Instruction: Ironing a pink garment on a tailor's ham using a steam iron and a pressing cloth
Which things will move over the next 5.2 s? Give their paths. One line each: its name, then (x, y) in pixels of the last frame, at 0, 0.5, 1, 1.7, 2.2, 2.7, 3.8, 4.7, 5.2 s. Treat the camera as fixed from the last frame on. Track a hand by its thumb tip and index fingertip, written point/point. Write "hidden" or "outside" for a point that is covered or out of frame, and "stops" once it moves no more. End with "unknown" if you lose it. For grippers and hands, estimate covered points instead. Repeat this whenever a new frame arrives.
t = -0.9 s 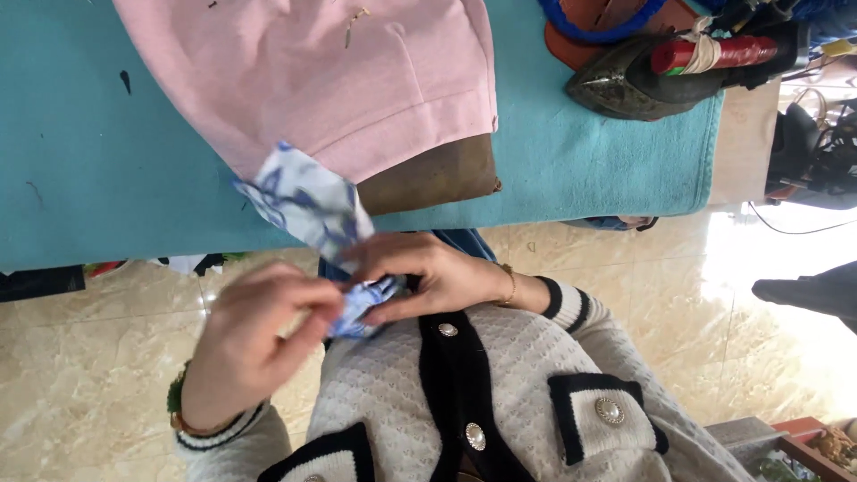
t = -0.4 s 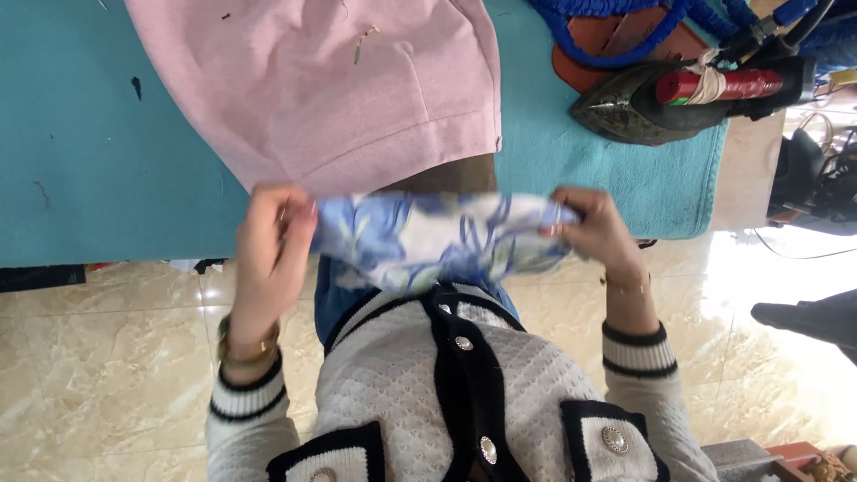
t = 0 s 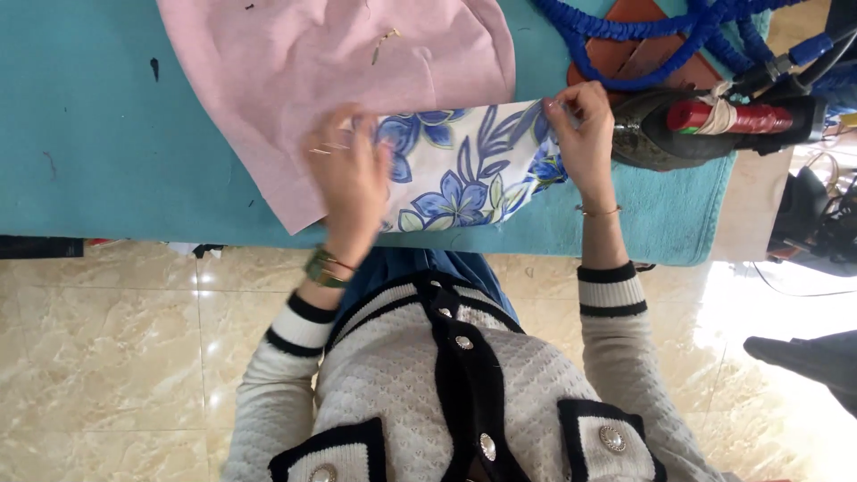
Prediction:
blue floral pressing cloth: (462, 167) (454, 162) (431, 166) stops
steam iron with red handle: (690, 130) (682, 124) (553, 164) (409, 141) (422, 144) (418, 142) (412, 144) (403, 152) (381, 151)
green thread scraps: (383, 44) (383, 44) (383, 44) (375, 35) outside outside (369, 22) (194, 13) (83, 8)
left hand: (383, 136)/(375, 118) (475, 209)/(465, 146) (368, 170)/(350, 128) (386, 55)/(377, 42) outside outside (369, 25)/(364, 25) outside/(260, 6) (166, 68)/(147, 61)
right hand: (548, 99)/(557, 111) (681, 133)/(702, 78) (566, 174)/(583, 114) (402, 202)/(438, 167) (410, 207)/(447, 168) (410, 206)/(446, 168) (411, 206)/(441, 162) (391, 213)/(427, 170) (375, 216)/(421, 179)

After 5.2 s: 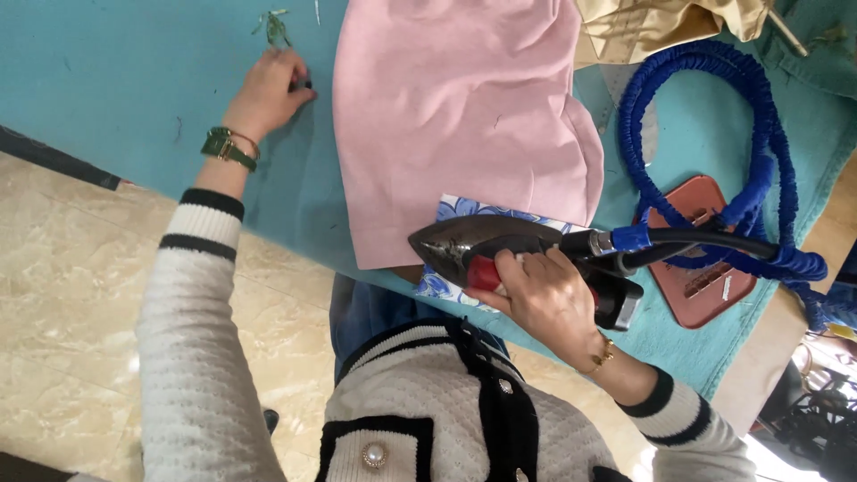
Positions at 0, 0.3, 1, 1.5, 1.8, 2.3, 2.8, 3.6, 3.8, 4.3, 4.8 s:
blue floral pressing cloth: (489, 246) (489, 246) (489, 246) (489, 246) (489, 246) (489, 246) (514, 260) (225, 55) (202, 45) stops
steam iron with red handle: (509, 257) (530, 266) (523, 259) (527, 268) (540, 274) (660, 341) (735, 304) (720, 301) stops
brown tailor's ham: (406, 273) (406, 273) (406, 273) (406, 273) (406, 273) (406, 273) (406, 273) (406, 273) (406, 273) (406, 273) (463, 272)
pink garment: (455, 120) (455, 120) (455, 120) (455, 120) (455, 120) (455, 120) (455, 120) (455, 120) (455, 120) (455, 120) (463, 146)
left hand: (313, 91)/(302, 81) (180, 14)/(180, 7) (254, 30)/outside (506, 126)/(497, 125) (457, 78)/(457, 80) (414, 195)/(415, 171) (482, 214)/(482, 197) (137, 111)/(136, 96) (351, 184)/(320, 140) (419, 275)/(416, 221) (380, 238)/(388, 212)
right hand: (464, 295)/(516, 281) (496, 300)/(540, 282) (487, 292)/(529, 271) (483, 309)/(526, 280) (497, 316)/(535, 293) (631, 343)/(642, 325) (725, 295)/(745, 292) (554, 269)/(581, 231) (473, 265)/(503, 210) (555, 290)/(591, 269) (528, 291)/(527, 276)

